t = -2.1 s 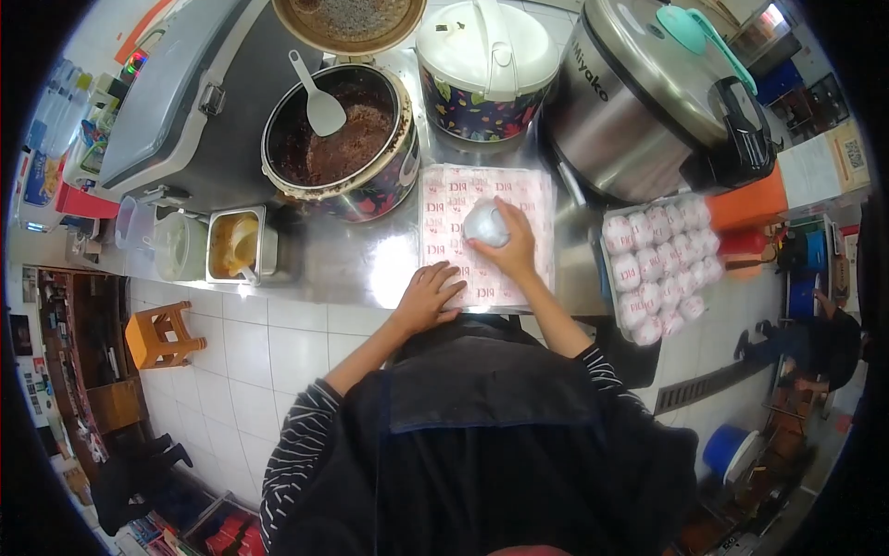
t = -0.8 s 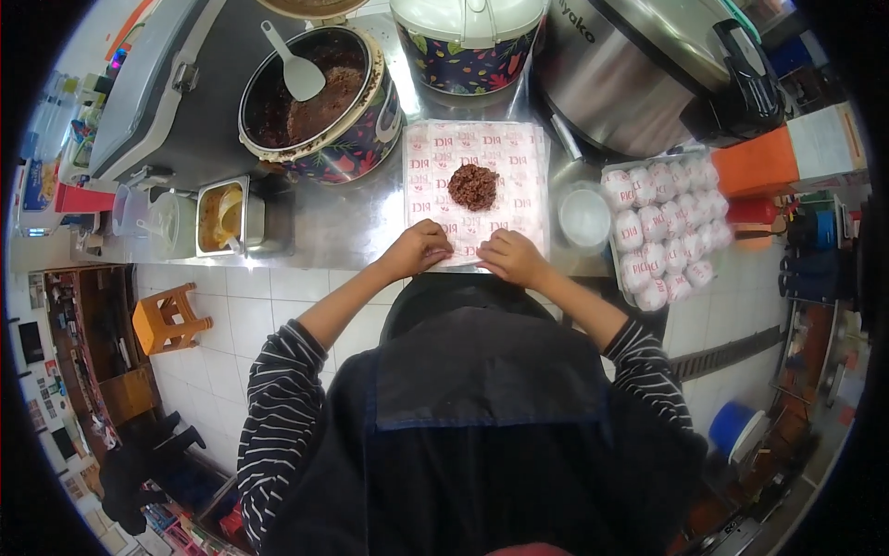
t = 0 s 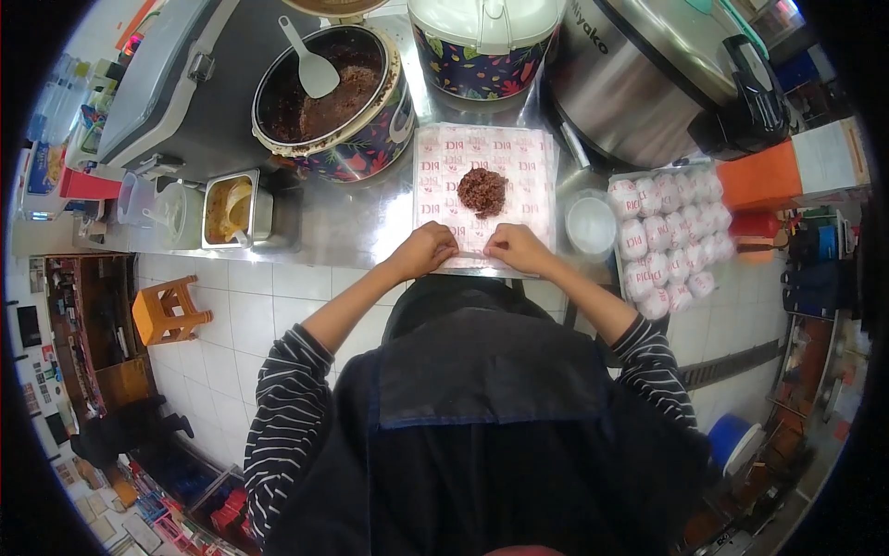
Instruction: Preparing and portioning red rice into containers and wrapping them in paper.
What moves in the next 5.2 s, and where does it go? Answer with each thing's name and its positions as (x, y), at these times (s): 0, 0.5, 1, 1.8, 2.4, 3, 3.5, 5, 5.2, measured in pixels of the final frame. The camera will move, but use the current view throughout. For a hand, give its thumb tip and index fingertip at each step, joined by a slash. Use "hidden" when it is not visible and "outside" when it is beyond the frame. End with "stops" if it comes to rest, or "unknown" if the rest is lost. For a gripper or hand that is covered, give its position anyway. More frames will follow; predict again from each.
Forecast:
printed rice wrapping paper: (485, 195) (485, 192) (483, 208) (487, 196) (479, 220) (475, 210) (475, 221) (477, 196) (461, 198)
left hand: (453, 256)/(455, 247) (441, 240)/(451, 231) (468, 285)/(490, 260) (474, 220)/(485, 207) (450, 238)/(461, 225) (447, 222)/(443, 210) (448, 222)/(447, 218) (471, 191)/(466, 190) (449, 194)/(456, 193)
right hand: (487, 256)/(489, 251) (513, 253)/(507, 241) (510, 219)/(514, 220) (483, 180)/(481, 165) (501, 240)/(495, 227) (503, 215)/(508, 204) (504, 226)/(499, 218) (484, 197)/(483, 185) (462, 212)/(475, 190)

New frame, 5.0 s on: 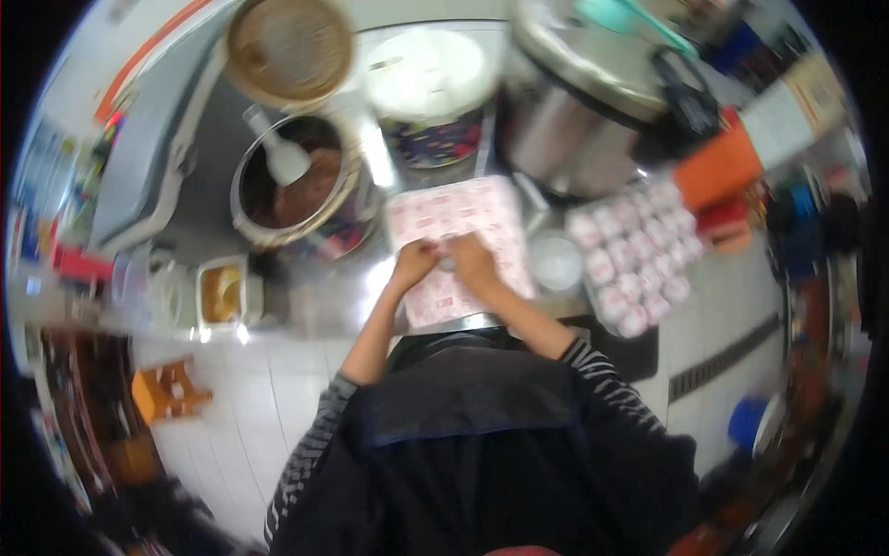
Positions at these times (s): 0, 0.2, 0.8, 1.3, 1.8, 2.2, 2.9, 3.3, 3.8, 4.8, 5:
printed rice wrapping paper: (444, 257) (430, 262) (702, 280) hidden hidden hidden hidden hidden hidden hidden hidden
white rice paddle: (281, 152) (281, 152) (281, 152) (281, 152) (281, 152) (292, 158) (291, 159) (335, 139) (522, 243) (481, 240) (481, 240)
left hand: (438, 254)/(434, 253) (419, 259)/(426, 257) (431, 255)/(430, 244) (438, 271)/(433, 254) (260, 239)/(248, 227) (273, 284)/(256, 275) (273, 259)/(239, 249) (313, 253)/(247, 239) (316, 243)/(254, 230) (353, 303)/(315, 283) (439, 336)/(418, 309)
right hand: (451, 257)/(448, 247) (433, 274)/(442, 252) (705, 267)/(708, 277) (685, 267)/(699, 262) (389, 224)/(378, 212) (281, 147)/(281, 144) (321, 129)/(322, 124) (365, 169)/(365, 157) (533, 267)/(548, 262) (478, 290)/(507, 254) (494, 352)/(520, 320)

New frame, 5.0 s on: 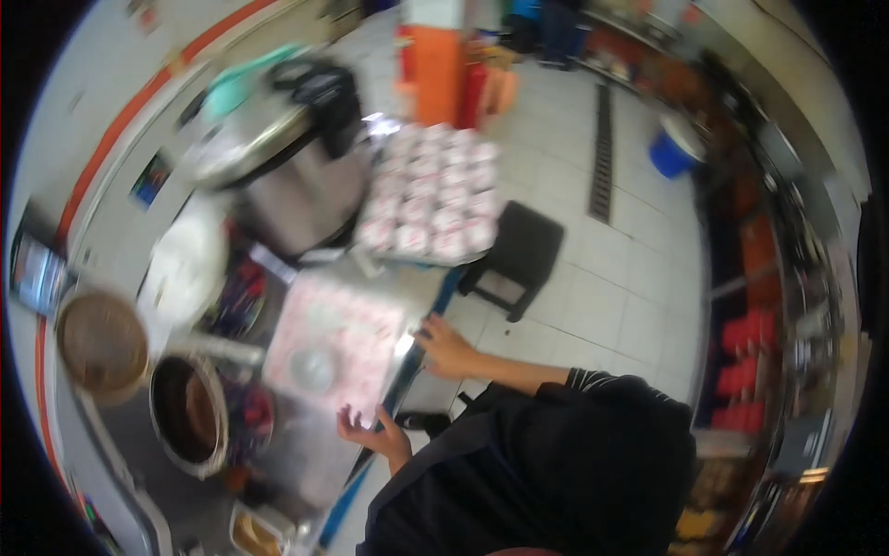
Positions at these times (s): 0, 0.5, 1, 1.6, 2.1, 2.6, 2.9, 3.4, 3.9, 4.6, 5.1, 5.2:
green and grey cloth: hidden (774, 213) (774, 213) (774, 213) (776, 213) (709, 210) (750, 287) (720, 319) (596, 406) (210, 465) (217, 471) (218, 470)
left hand: (377, 411)/(343, 414) (633, 324)/(630, 326) (720, 320)/(734, 312) (671, 249)/(668, 248) (687, 236)/(681, 233) (708, 246)/(699, 232) (717, 276)/(713, 274) (679, 360)/(675, 358) (536, 475)/(526, 473) (226, 465)/(211, 449) (244, 469)/(216, 494) (255, 467)/(231, 498)
right hand: (429, 370)/(412, 334) (628, 350)/(626, 342) (713, 294)/(700, 276) (752, 216)/(745, 215) (762, 222)/(764, 223) (697, 234)/(694, 235) (717, 273)/(713, 279) (681, 279)/(679, 283) (513, 339)/(500, 345) (229, 426)/(216, 422) stops

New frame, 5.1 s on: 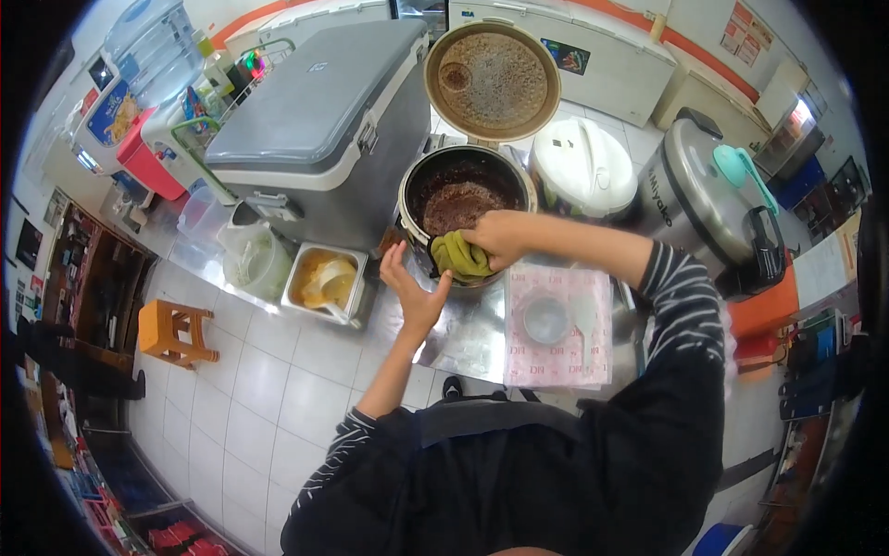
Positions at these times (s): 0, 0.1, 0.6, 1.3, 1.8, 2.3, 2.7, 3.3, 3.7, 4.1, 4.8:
green and grey cloth: (458, 254) (459, 259) (466, 286) (438, 248) (452, 234) (626, 438) (635, 536) outside (675, 554) (713, 531) (768, 406)
metal rice cooker inner pot: (467, 199) (467, 199) (467, 199) (465, 189) (468, 173) (595, 291) (734, 487) outside (667, 539) (706, 524) (727, 374)
left hand: (448, 273)/(408, 242) (450, 283)/(404, 258) (449, 285)/(396, 266) (493, 275)/(412, 251) (468, 291)/(393, 272) (345, 328)/(247, 334) (533, 377)/(493, 349) (628, 523)/(660, 508) (658, 494)/(677, 474) (681, 492)/(696, 474) (660, 449)/(658, 428)
right hand: (493, 260)/(481, 241) (495, 255)/(482, 236) (486, 250)/(465, 231) (477, 235)/(470, 232) (521, 205)/(506, 209) (702, 378)/(722, 330) outside/(731, 554) outside (659, 554)/(672, 545) (700, 528)/(699, 528) (722, 387)/(720, 385)

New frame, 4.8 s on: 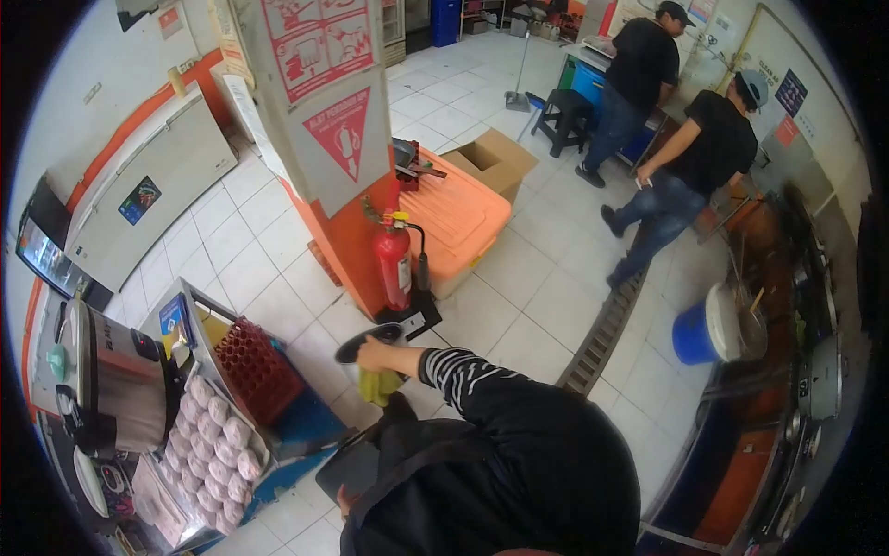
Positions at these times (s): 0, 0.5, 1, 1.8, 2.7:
green and grey cloth: (378, 382) (282, 308) (242, 249) (189, 211) (105, 300)
metal rice cooker inner pot: (368, 343) (268, 294) (246, 236) hidden (100, 293)
left hand: (366, 486)/(342, 471) (224, 325)/(205, 313) (186, 249)/(182, 252) (132, 264)/(130, 276) (106, 392)/(105, 406)
right hand: (370, 367)/(370, 364) (277, 285)/(281, 284) (236, 236)/(239, 234) (187, 207)/(189, 206) (106, 283)/(107, 283)

